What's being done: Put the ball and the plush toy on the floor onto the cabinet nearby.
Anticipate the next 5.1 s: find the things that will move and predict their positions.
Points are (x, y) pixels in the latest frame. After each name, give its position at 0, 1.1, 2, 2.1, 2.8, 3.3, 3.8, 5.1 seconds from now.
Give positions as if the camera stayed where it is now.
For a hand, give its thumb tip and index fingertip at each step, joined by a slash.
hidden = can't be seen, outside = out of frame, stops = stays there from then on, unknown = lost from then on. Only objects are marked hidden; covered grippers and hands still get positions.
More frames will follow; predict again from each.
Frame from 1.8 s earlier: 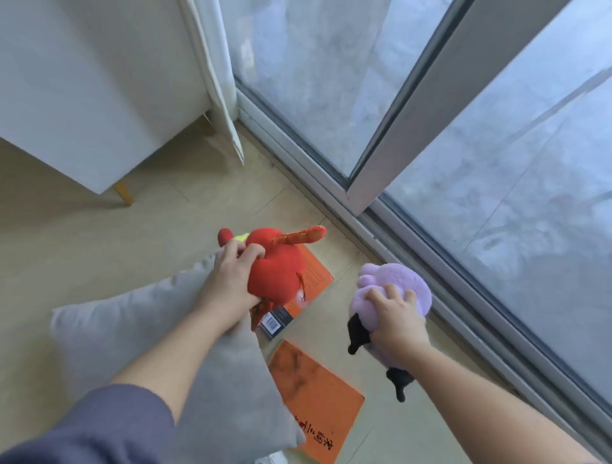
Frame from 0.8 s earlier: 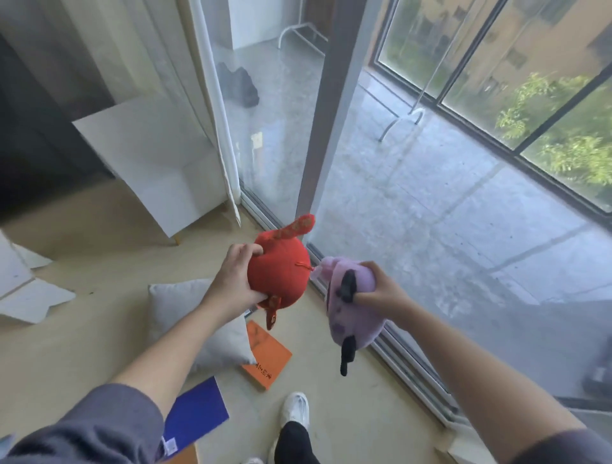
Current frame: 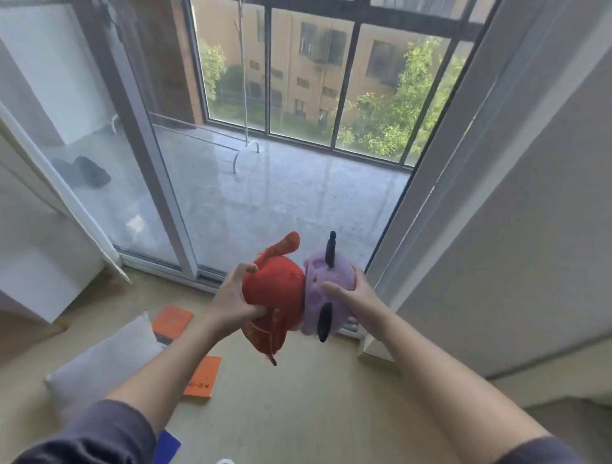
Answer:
red plush toy: (274, 298) (604, 444) outside outside outside outside outside outside
purple plush toy: (327, 292) outside outside outside outside outside outside outside
left hand: (266, 308)/(263, 275) outside outside outside outside outside outside outside
right hand: (319, 283)/(337, 263) outside outside outside outside outside outside outside

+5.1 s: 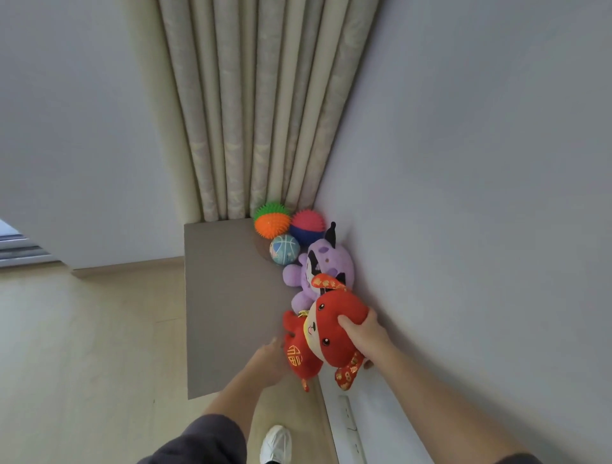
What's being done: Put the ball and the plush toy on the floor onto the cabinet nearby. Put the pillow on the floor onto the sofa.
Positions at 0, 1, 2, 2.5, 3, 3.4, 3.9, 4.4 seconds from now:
red plush toy: (325, 332) (327, 313) (322, 323) (324, 321) (343, 297) (343, 297) (343, 297) hidden
left hand: (288, 360)/(281, 341) (337, 334)/(318, 298) (313, 356)/(301, 325) (309, 361)/(306, 329) (210, 427)/(193, 372) outside unknown
right hand: (339, 313)/(364, 309) (338, 310)/(356, 277) (330, 324)/(326, 288) (340, 341)/(326, 300) (257, 382)/(249, 334) outside unknown

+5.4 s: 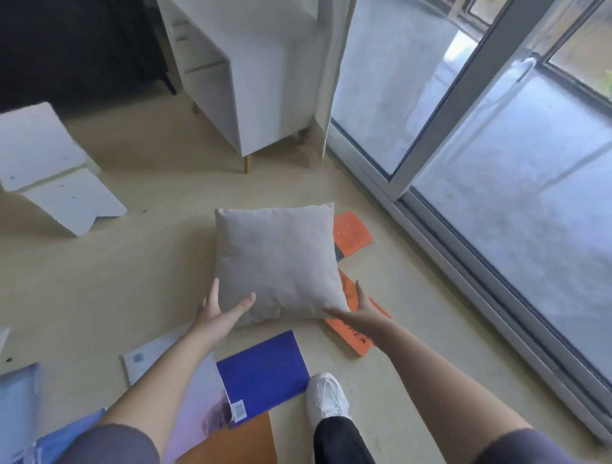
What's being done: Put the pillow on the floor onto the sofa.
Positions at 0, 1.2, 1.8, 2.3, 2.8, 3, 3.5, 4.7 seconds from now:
square beige pillow: (278, 263) (275, 256) outside outside outside outside outside outside
left hand: (259, 289)/(216, 274) (220, 228)/(208, 249) outside outside outside outside outside outside
right hand: (320, 303)/(357, 278) (321, 218)/(330, 222) outside outside outside outside outside outside

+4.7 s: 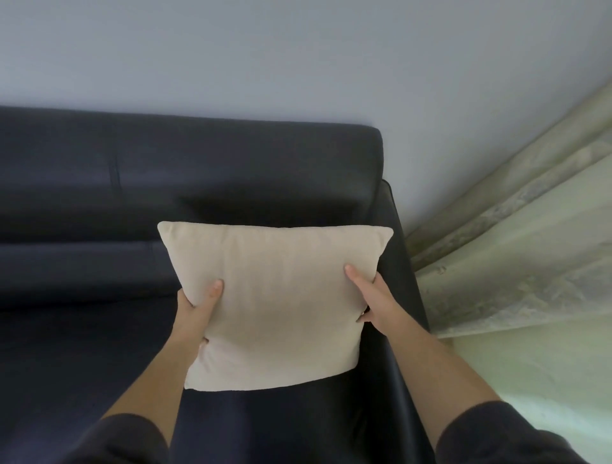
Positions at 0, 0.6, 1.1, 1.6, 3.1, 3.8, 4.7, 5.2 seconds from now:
square beige pillow: (277, 301) (276, 289) (282, 282) (290, 275) stops
left hand: (219, 278)/(199, 280) (225, 266)/(194, 273) (242, 298)/(201, 288) outside outside outside outside outside
right hand: (346, 264)/(359, 269) (341, 251)/(365, 252) (329, 289)/(366, 273) outside outside outside outside unknown

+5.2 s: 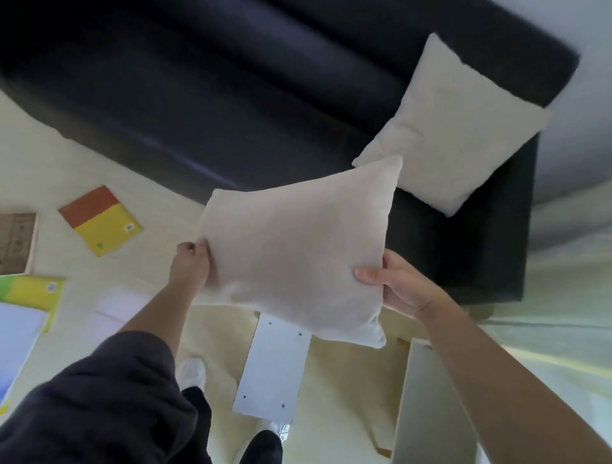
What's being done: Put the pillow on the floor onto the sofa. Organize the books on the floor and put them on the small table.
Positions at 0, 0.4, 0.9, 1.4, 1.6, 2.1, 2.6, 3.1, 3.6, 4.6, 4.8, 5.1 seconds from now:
rectangular beige pillow: (296, 254) (348, 100) (314, 55) (326, 43) (334, 50) (330, 54) (329, 49) (330, 51) (336, 66) hidden hidden hidden
left hand: (201, 238)/(194, 247) (241, 86)/(235, 129) (242, 41)/(238, 58) (267, 51)/(266, 50) (285, 57)/(274, 56) (294, 62)/(275, 52) (296, 98)/(314, 54) (293, 97)/(312, 56) (325, 166)/(354, 147) (297, 449)/(331, 455) outside outside
right hand: (353, 277)/(337, 256) (389, 151)/(376, 142) (358, 157)/(373, 143) (360, 117)/(379, 116) (364, 115)/(386, 113) (356, 117)/(379, 114) (336, 118)/(358, 82) (338, 125)/(359, 89) (361, 222)/(386, 206) outside outside outside

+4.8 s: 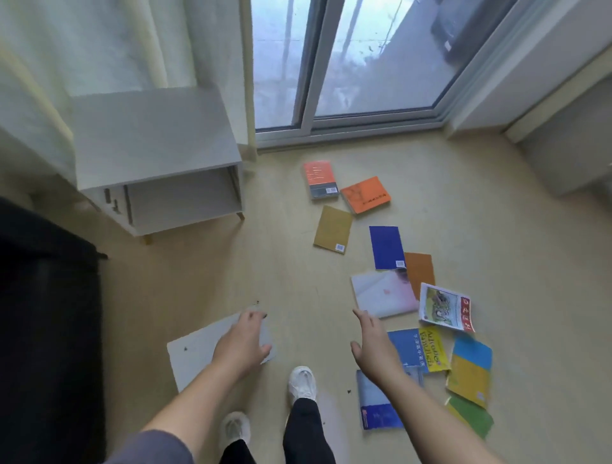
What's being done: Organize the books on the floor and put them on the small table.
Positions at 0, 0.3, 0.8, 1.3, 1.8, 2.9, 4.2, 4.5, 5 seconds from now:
white and pink book: (384, 293) (384, 293) (384, 293) (384, 293) (385, 294) (388, 284) (360, 252) (366, 254) (354, 247)
olive yellow book: (333, 230) (333, 230) (333, 230) (333, 230) (333, 230) (333, 230) (330, 219) (349, 231) (353, 243)
left hand: (268, 338)/(263, 310) (327, 308)/(321, 287) (365, 250)/(361, 236) (370, 272)/(370, 263) (373, 276)/(373, 266) (378, 270)/(379, 269) (321, 222)/(317, 217) (340, 232)/(339, 225) (345, 243)/(336, 233)
right hand: (356, 339)/(356, 307) (396, 325)/(400, 299) (408, 277)/(419, 270) (393, 293)/(404, 294) (393, 296)/(404, 300) (409, 282)/(407, 282) (376, 258)/(375, 257) (376, 258)/(375, 257) (366, 252)/(368, 248)

